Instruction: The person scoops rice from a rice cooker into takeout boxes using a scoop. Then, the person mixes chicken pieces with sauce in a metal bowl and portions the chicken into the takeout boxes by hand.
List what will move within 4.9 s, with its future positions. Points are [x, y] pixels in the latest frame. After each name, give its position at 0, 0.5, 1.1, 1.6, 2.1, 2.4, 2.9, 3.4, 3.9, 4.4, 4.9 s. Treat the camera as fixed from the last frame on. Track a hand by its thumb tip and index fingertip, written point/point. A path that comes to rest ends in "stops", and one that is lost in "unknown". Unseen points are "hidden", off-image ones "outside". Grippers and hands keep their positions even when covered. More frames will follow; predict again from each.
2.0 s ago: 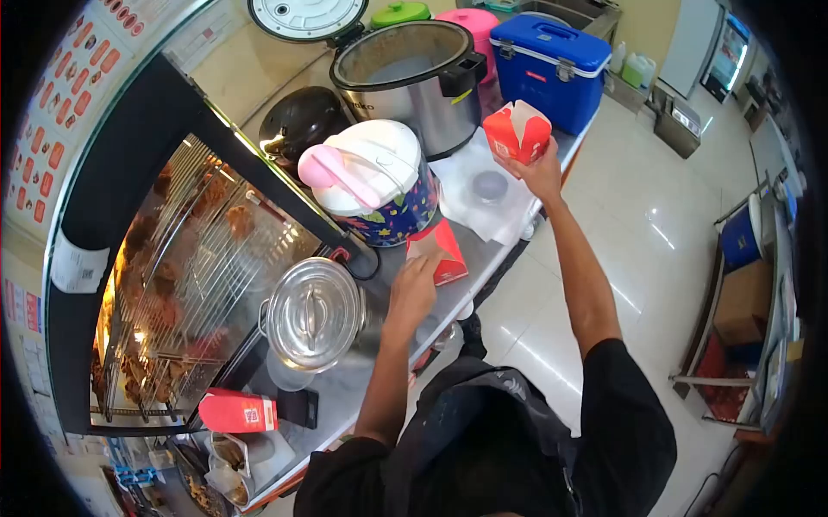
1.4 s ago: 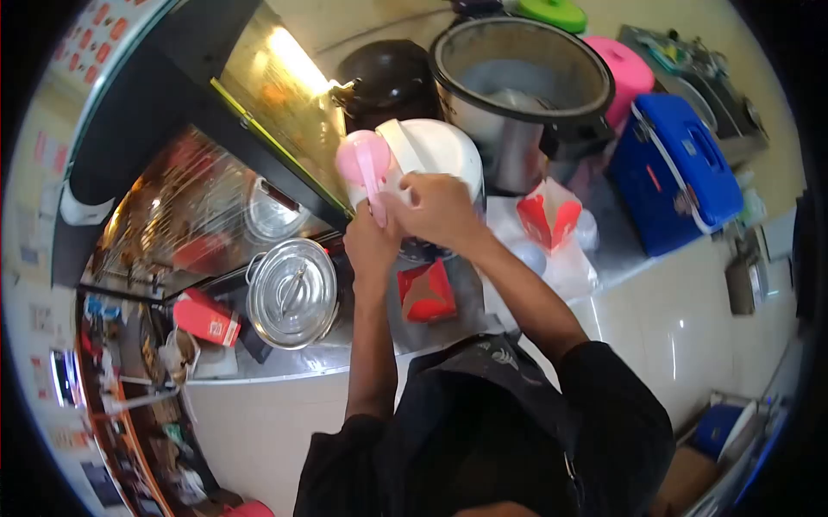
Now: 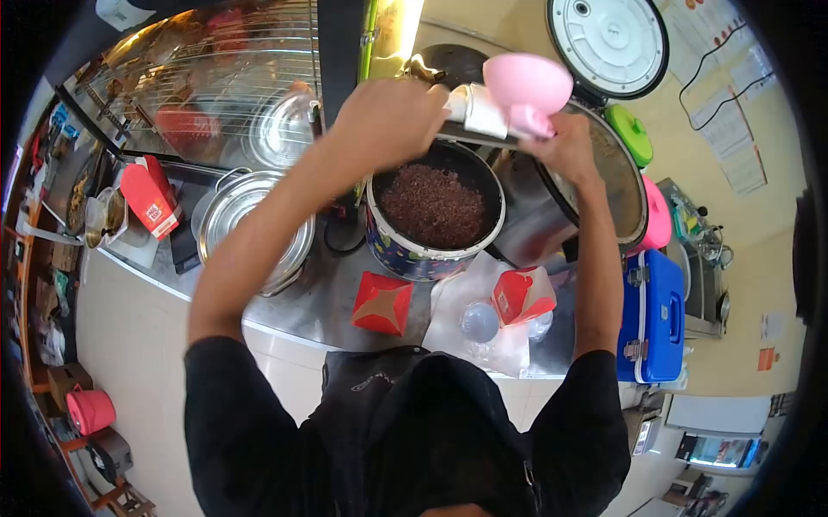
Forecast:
red takeout box: [382, 304] [382, 304] [382, 304] [382, 304] [382, 304] [382, 304] [385, 302] [382, 304] [379, 317] [379, 352] [373, 336]
pink plastic scoop: [528, 90] [539, 33] [451, 163] [416, 213] [431, 182] [450, 175] [473, 213] [474, 283] [458, 305] [418, 315] [447, 319]
white rice cooker lid: [459, 116] [466, 75] [463, 75] [463, 75] [463, 75] [463, 75] [463, 75] hidden hidden hidden hidden
left hand: [436, 121]/[426, 115] [422, 263]/[425, 254] [389, 227]/[366, 192] [390, 226]/[370, 187] [387, 223]/[370, 185] [357, 295]/[344, 242] [379, 337]/[373, 270] [376, 337]/[351, 267] [373, 301]/[368, 287] [375, 329]/[366, 317] [339, 315]/[344, 312]
right hand: [521, 140]/[527, 116] [512, 57]/[542, 60] [473, 174]/[482, 174] [438, 218]/[456, 223] [454, 187]/[481, 191] [475, 189]/[492, 202] [494, 226]/[506, 248] [491, 297]/[498, 318] [473, 322]/[476, 345] [433, 338]/[432, 361] [458, 344]/[450, 359]

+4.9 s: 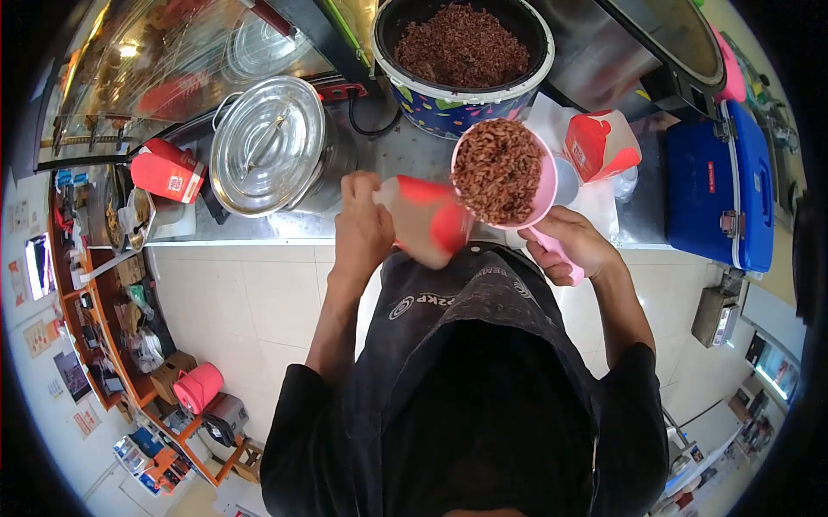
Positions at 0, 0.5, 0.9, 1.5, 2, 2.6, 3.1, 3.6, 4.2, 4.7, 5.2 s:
red takeout box: [424, 220] [469, 205] [462, 176] [453, 173] [462, 189] [486, 207] [465, 191] [473, 176] [474, 194] [476, 201] [474, 183]
pink plastic scoop: [508, 180] [530, 172] [544, 169] [566, 175] [542, 183] [553, 187] [513, 198] [543, 186] [541, 188] [535, 191] [521, 195]
left hand: [378, 204]/[383, 199] [435, 233]/[445, 217] [444, 226]/[451, 189] [403, 187]/[409, 185] [439, 215]/[444, 155] [459, 216]/[500, 195] [452, 207]/[484, 180] [453, 187]/[459, 174] [473, 217]/[496, 194] [479, 228]/[502, 155] [511, 229]/[498, 117]
right hand: [530, 212]/[524, 234] [548, 207]/[542, 228] [559, 207]/[552, 228] [574, 214]/[566, 235] [555, 218]/[548, 238] [565, 222]/[557, 243] [533, 232]/[528, 252] [554, 222]/[547, 242] [551, 223]/[543, 242] stops

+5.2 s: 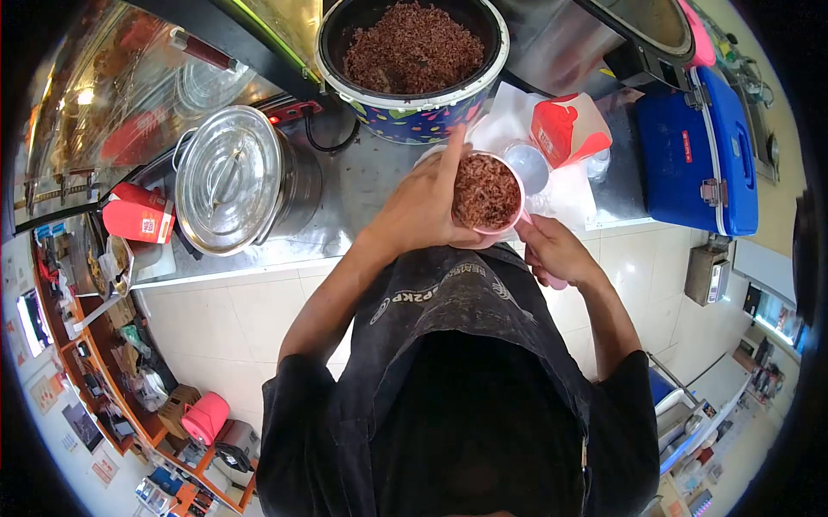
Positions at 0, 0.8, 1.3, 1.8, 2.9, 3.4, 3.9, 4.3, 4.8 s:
red takeout box: [437, 194] [437, 188] [455, 188] [408, 196] [374, 175] [359, 166] [361, 165] [361, 160] [354, 156]
pink plastic scoop: [489, 195] [479, 196] [449, 174] [548, 178] [408, 56] [436, 36] [408, 33] [383, 70] [383, 46]
left hand: [482, 233]/[454, 121] [459, 236]/[410, 151] [454, 222]/[421, 163] [424, 212]/[393, 169] [399, 193]/[362, 162] [388, 188]/[332, 166] [389, 187]/[338, 165] [376, 174]/[332, 154] [383, 182]/[326, 155]
right hand: [518, 221]/[522, 243] [530, 210]/[536, 201] [485, 174]/[482, 164] [620, 195]/[631, 188] [448, 35]/[452, 32] [465, 24]/[468, 22] [454, 26]/[479, 27] [421, 67]/[430, 67] [418, 45]/[452, 41]

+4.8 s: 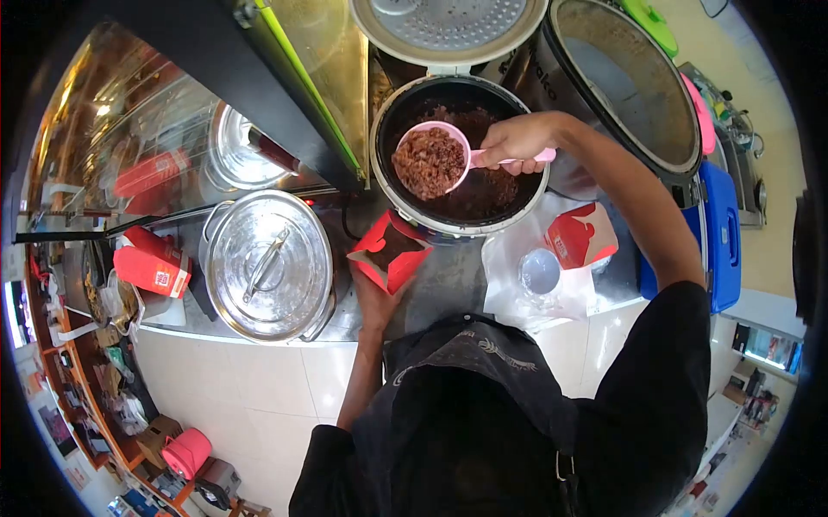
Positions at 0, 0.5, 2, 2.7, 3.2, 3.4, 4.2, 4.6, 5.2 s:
red takeout box: [581, 235] [581, 235] [599, 261] [586, 254] [592, 266] [600, 274] [556, 296] [455, 310] [441, 315]
pink plastic scoop: [439, 160] [608, 177] [608, 249] [600, 266] [675, 294] [654, 314] [592, 308] [548, 332] [492, 149]
left hand: [415, 279]/[362, 247] [452, 313]/[442, 308] [597, 307]/[608, 302] [578, 294]/[589, 230] [598, 301]/[599, 236] [607, 324]/[624, 255] [555, 335]/[562, 279] [482, 348]/[431, 319] [437, 357]/[401, 305]
right hand: [472, 165]/[503, 165] [624, 215]/[631, 237] [619, 286]/[626, 287] [622, 296]/[623, 280] [688, 335]/[689, 324] [680, 344]/[683, 324] [618, 333]/[619, 330] [623, 329]/[623, 316] [546, 153]/[558, 148]

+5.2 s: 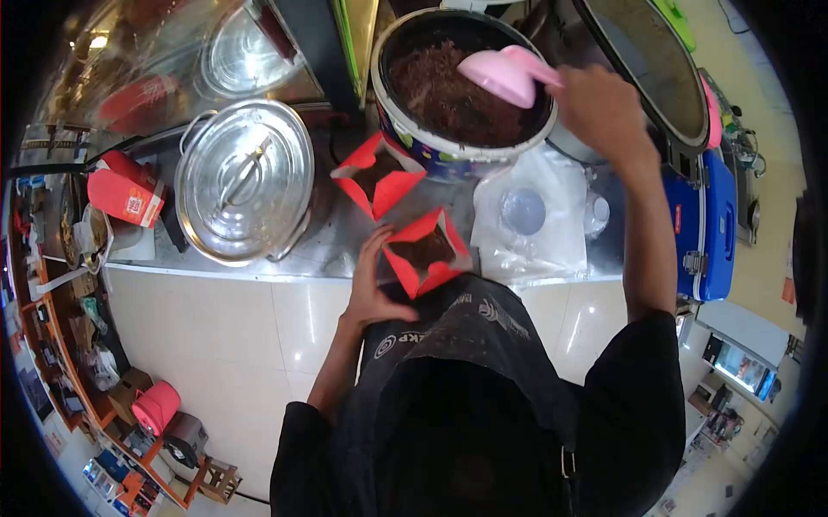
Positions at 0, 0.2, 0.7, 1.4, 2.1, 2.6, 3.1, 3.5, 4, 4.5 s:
red takeout box: [378, 174] [378, 174] [375, 174] [370, 193] [364, 191] [362, 198] [364, 183] [373, 172] [379, 180] [379, 180]
pink plastic scoop: [502, 75] [472, 53] [450, 121] [432, 154] [404, 176] [363, 172] [410, 152] [465, 52] [449, 116] [475, 87]
left hand: [419, 295]/[385, 233] [362, 239]/[348, 212] [383, 221]/[394, 206] [369, 234]/[391, 218] [368, 244]/[383, 227] [376, 247]/[387, 232] [385, 237]/[380, 214] [402, 213]/[392, 185] [350, 256]/[347, 250] [364, 257]/[365, 251]
right hand: [559, 86]/[571, 85] [514, 61]/[521, 57] [495, 107]/[504, 105] [484, 150]/[504, 166] [466, 184]/[470, 165] [397, 196]/[396, 191] [471, 144]/[475, 136] [499, 56]/[505, 57] [487, 108]/[493, 101] [518, 96]/[525, 110]

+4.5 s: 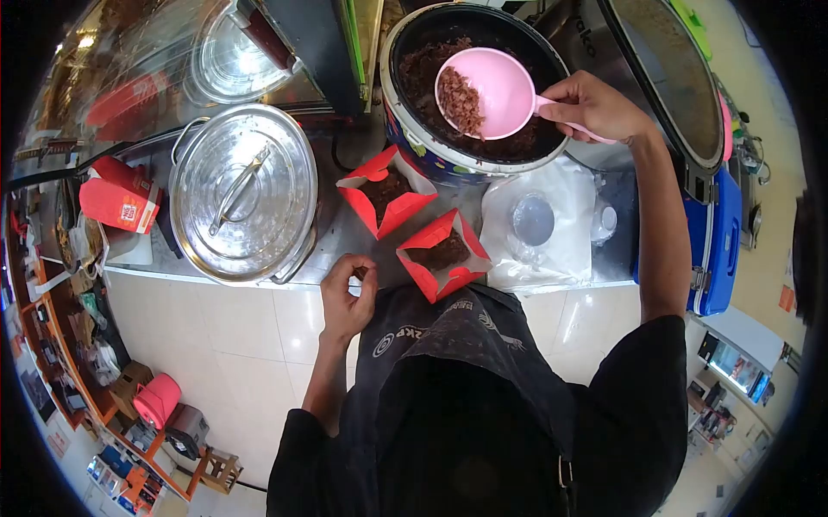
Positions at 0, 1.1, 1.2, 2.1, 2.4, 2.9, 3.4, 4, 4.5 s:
red takeout box: [386, 191] [386, 191] [386, 191] [386, 191] [386, 191] [386, 191] [400, 271] [68, 302] [50, 275]
red takeout box: [442, 256] [435, 266] [432, 263] [391, 287] [433, 307] [365, 314] [206, 422] [112, 393] [57, 333]
pink plastic scoop: [492, 94] [460, 253] [464, 255] [604, 274] [578, 209] [571, 212] [571, 212] [571, 212] hidden
left hand: [370, 272]/[372, 266] [407, 314]/[418, 307] [408, 311]/[414, 305] [423, 338]/[397, 274] [441, 322]/[404, 300] [365, 335]/[352, 330] [215, 413]/[204, 410] [112, 380]/[113, 391] [58, 326]/[58, 334]
right hand: [539, 110]/[545, 125] [518, 273]/[522, 258] [526, 274]/[525, 256] [639, 292]/[637, 276] [598, 232]/[596, 231] [407, 247]/[440, 195] [355, 293]/[408, 261] [85, 335]/[73, 307] [56, 289]/[45, 264]

